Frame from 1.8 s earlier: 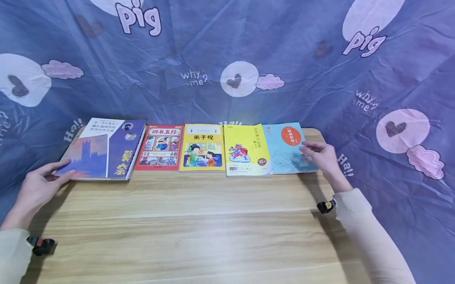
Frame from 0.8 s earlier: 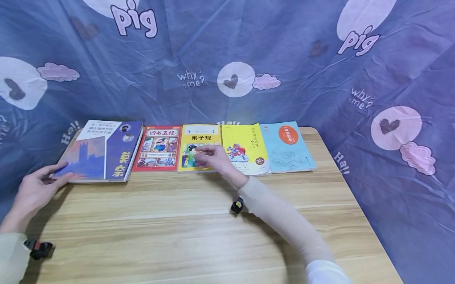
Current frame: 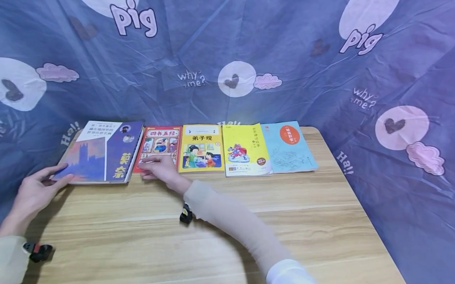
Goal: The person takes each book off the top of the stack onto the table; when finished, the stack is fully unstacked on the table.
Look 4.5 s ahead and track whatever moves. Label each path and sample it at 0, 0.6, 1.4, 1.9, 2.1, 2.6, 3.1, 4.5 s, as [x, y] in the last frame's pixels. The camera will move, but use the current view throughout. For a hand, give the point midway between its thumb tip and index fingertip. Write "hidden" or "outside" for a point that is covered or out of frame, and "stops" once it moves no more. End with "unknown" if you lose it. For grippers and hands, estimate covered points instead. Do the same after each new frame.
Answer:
purple art book: [102, 151] [102, 151] [110, 154] [112, 154] [121, 155] [146, 160] [185, 162] [305, 189]
right hand: [140, 164] [126, 164] [137, 167] [138, 162] [147, 161] [174, 159] [213, 162] [341, 200]

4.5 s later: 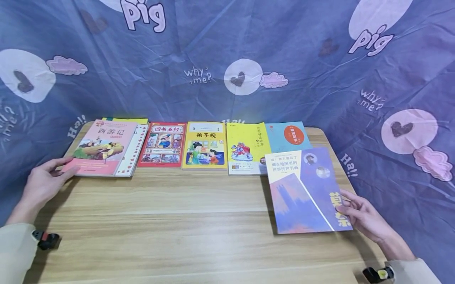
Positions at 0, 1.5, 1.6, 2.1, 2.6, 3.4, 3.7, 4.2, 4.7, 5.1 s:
purple art book: [308, 189] [333, 208] stops
pink Journey to the West book: [102, 147] [102, 147] [102, 147] [102, 147] [102, 147] [102, 147] [102, 147] [102, 147] [104, 146] [114, 146]
left hand: [71, 162] [71, 162] [71, 162] [70, 162] [70, 162] [70, 162] [71, 162] [69, 161] [72, 161] [83, 162]
right hand: [344, 202] [372, 219] [374, 217] [370, 195] [310, 174] [213, 163] [181, 164] [147, 160] [134, 162] [134, 162]

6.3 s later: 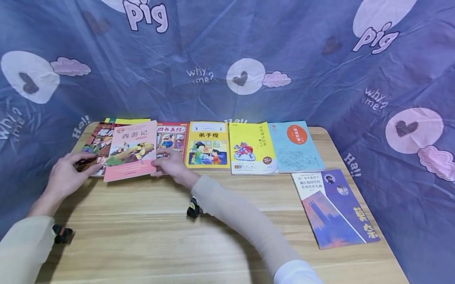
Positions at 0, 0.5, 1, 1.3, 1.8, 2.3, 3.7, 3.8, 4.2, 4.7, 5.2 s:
pink Journey to the West book: [132, 150] [154, 153] [188, 167] [211, 176] [245, 194] [272, 208] [279, 208] stops
right hand: [152, 160] [176, 159] [212, 172] [235, 183] [274, 206] [303, 223] [309, 216] [303, 211] [270, 200] [233, 185] [191, 174]

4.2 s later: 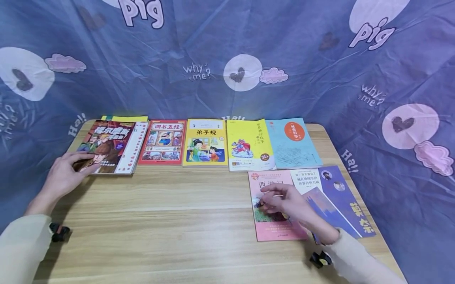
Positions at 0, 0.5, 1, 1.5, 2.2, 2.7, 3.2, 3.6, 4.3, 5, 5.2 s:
dark Sherlock Holmes comic book: [106, 146] [106, 146] [106, 146] [105, 147] [112, 147] [117, 147] [118, 147] [121, 150] [141, 155] [170, 167] [183, 171]
left hand: [96, 161] [94, 161] [90, 159] [84, 156] [91, 158] [98, 158] [97, 157] [91, 158] stops
right hand: [267, 197] [231, 182] [188, 171] [155, 162] [138, 157] [132, 162] [133, 161] [141, 158] [161, 159] [194, 171] [207, 178]

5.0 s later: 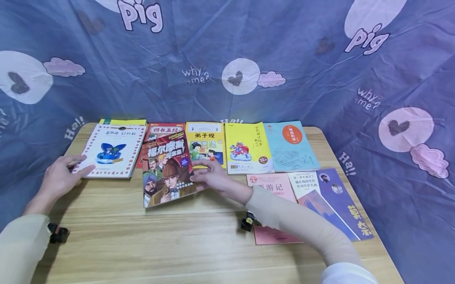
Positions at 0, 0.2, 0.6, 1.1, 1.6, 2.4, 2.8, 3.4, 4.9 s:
dark Sherlock Holmes comic book: [168, 170] [181, 174] [202, 190] [221, 208] [226, 208] stops
right hand: [192, 173] [205, 180] [227, 197] [247, 218] [252, 220] [254, 218] [258, 208] [213, 186] [130, 167]

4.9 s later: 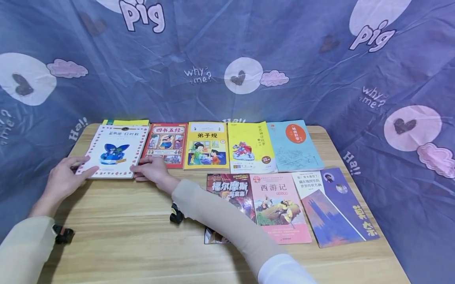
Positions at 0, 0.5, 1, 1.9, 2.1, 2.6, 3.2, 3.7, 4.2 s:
white book with blue butterfly: [114, 151] [117, 151] [128, 156] [152, 176] [160, 182] [172, 197] [172, 202] stops
right hand: [133, 167] [138, 167] [152, 167] [181, 181] [188, 189] [201, 206] [201, 216] [205, 218] [201, 202]

